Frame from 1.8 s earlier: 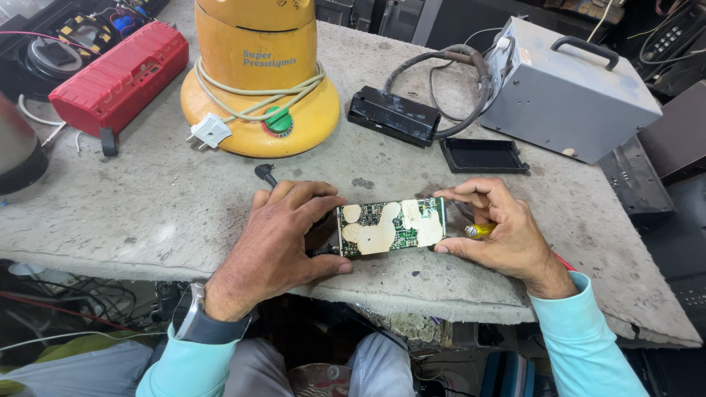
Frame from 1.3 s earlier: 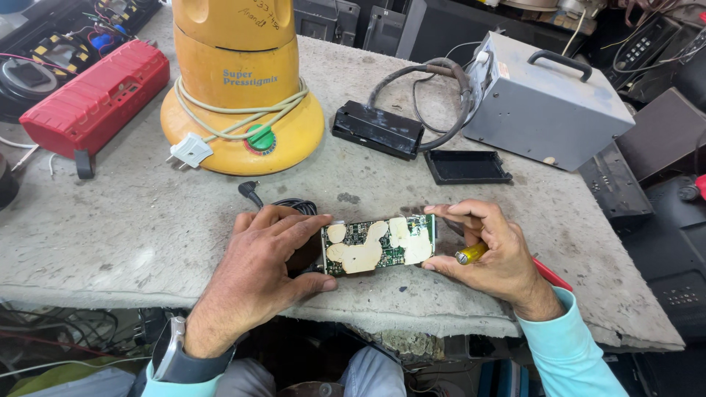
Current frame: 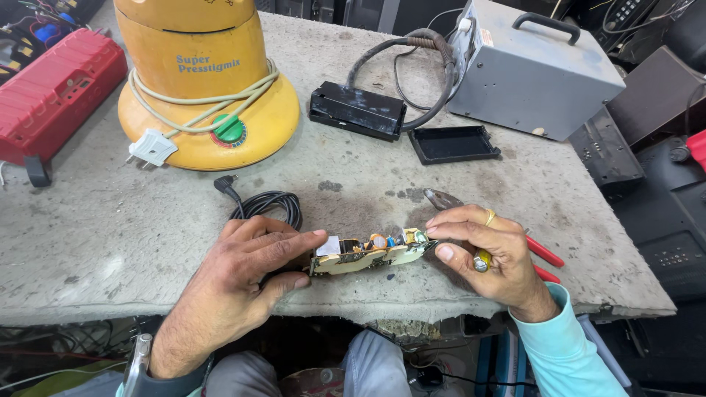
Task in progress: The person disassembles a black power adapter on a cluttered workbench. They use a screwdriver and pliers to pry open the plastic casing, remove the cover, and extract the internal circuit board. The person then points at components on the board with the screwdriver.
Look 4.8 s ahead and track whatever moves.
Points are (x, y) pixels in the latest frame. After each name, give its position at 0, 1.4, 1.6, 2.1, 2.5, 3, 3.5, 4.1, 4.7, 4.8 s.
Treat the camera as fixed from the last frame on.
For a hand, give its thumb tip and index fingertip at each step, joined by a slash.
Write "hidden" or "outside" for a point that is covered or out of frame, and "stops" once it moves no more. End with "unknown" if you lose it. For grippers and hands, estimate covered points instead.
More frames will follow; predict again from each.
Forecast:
green adapter circuit board with cream patches: (370, 253) (370, 223) (371, 222) (372, 209) (384, 203) (393, 207) (390, 211) (339, 220) (343, 227) (341, 228)
yellow-handled screwdriver: (482, 261) (457, 190) (457, 193) (453, 202) (446, 207) (441, 249) (433, 250) (469, 240) (510, 229) (517, 231)
coiled black adapter cable: (268, 210) (268, 210) (268, 210) (268, 210) (245, 206) (270, 202) (290, 168) stops
left hand: (306, 285)/(322, 232) (305, 232)/(322, 185) (307, 219)/(325, 182) (307, 234)/(315, 191) (290, 222)/(262, 194) (306, 197)/(297, 176) (407, 304)/(349, 213) (317, 268)/(289, 172) (320, 286)/(294, 184) (319, 287)/(294, 183)
right hand: (439, 249)/(431, 234) (427, 211)/(410, 207) (428, 215)/(412, 210) (421, 230)/(412, 198) (414, 243)/(428, 201) (399, 263)/(435, 229) (406, 251)/(401, 246) (495, 197)/(490, 185) (469, 239)/(469, 238) (470, 240)/(470, 240)

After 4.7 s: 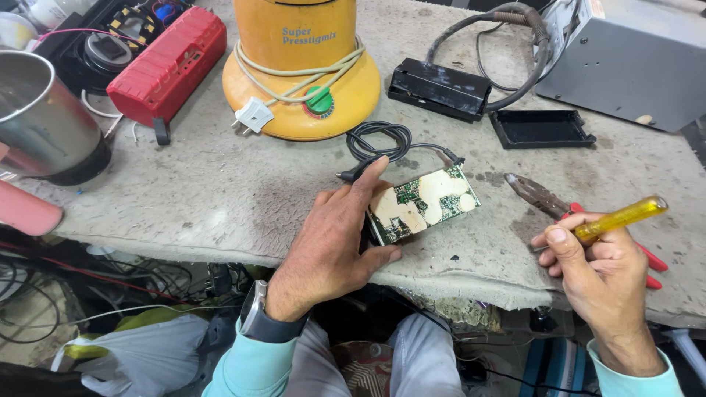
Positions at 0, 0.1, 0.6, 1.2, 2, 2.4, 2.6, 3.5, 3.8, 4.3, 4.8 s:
yellow-handled screwdriver: (607, 224) (616, 227) (595, 275) (501, 258) (513, 233) (507, 231) (508, 234) (502, 235) (491, 265) (492, 263) (489, 273)
right hand: (555, 231)/(553, 230) (555, 232)/(553, 232) (527, 255)/(533, 248) (442, 246)/(454, 237) (455, 236)/(469, 226) (451, 236)/(463, 228) (452, 237)/(465, 231) (447, 236)/(460, 230) (430, 246)/(445, 239) (437, 244)/(455, 243) (430, 245)/(448, 245)

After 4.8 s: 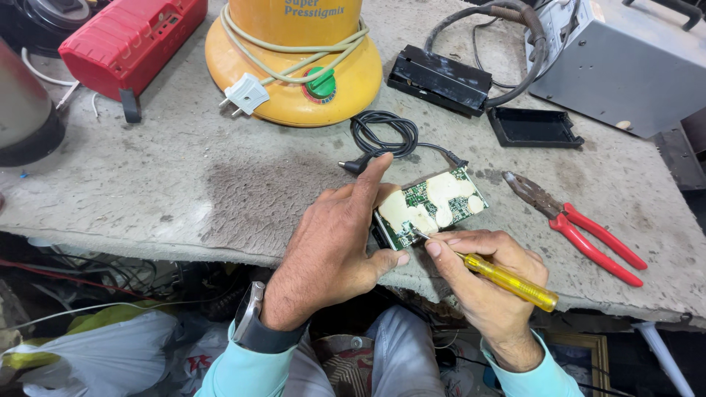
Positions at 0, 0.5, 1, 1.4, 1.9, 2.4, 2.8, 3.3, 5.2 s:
left hand: (401, 263)/(382, 152) (401, 264)/(382, 150) (399, 263)/(381, 152) (402, 263)/(383, 152) (402, 265)/(385, 153) (402, 265)/(386, 154) (402, 267)/(385, 153) (403, 265)/(385, 153) (405, 255)/(401, 201)

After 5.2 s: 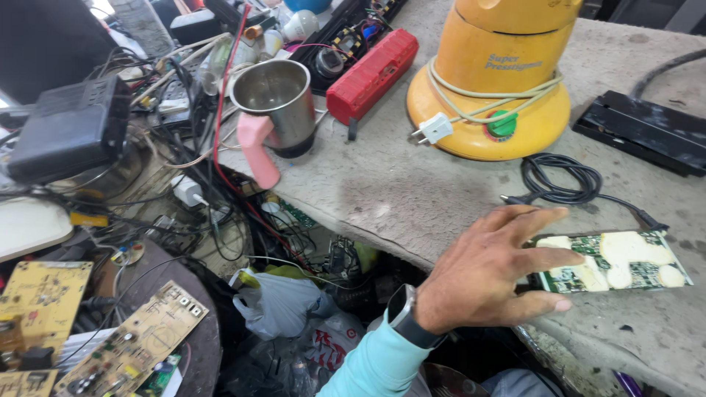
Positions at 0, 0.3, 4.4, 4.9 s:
left hand: (567, 309)/(575, 251) (554, 320)/(574, 255) (515, 276)/(490, 234) (553, 310)/(541, 198)

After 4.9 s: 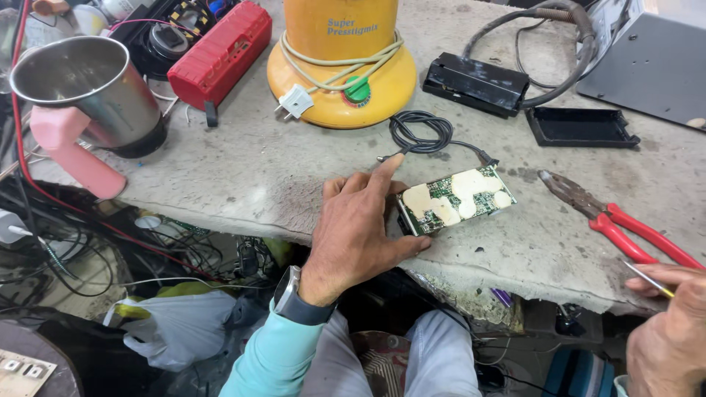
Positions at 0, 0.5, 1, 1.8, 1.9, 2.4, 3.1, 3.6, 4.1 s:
yellow-handled screwdriver: (662, 288) (582, 292) (550, 242) (495, 254) (485, 256) (515, 235) (455, 253) (520, 266) (598, 250)
left hand: (425, 250)/(398, 153) (415, 245)/(399, 157) (432, 255)/(401, 166) (427, 256)/(402, 172) (427, 253)/(402, 169) (416, 257)/(410, 172) (412, 252)/(400, 163) (411, 252)/(397, 156) (414, 249)/(380, 153)
right hand: (678, 284)/(649, 291) (512, 259)/(521, 249) (508, 262)/(526, 186) (492, 271)/(486, 238) (486, 275)/(477, 243) (510, 249)/(513, 221) (436, 268)/(440, 208) (492, 266)/(497, 243) (568, 250)/(577, 230)

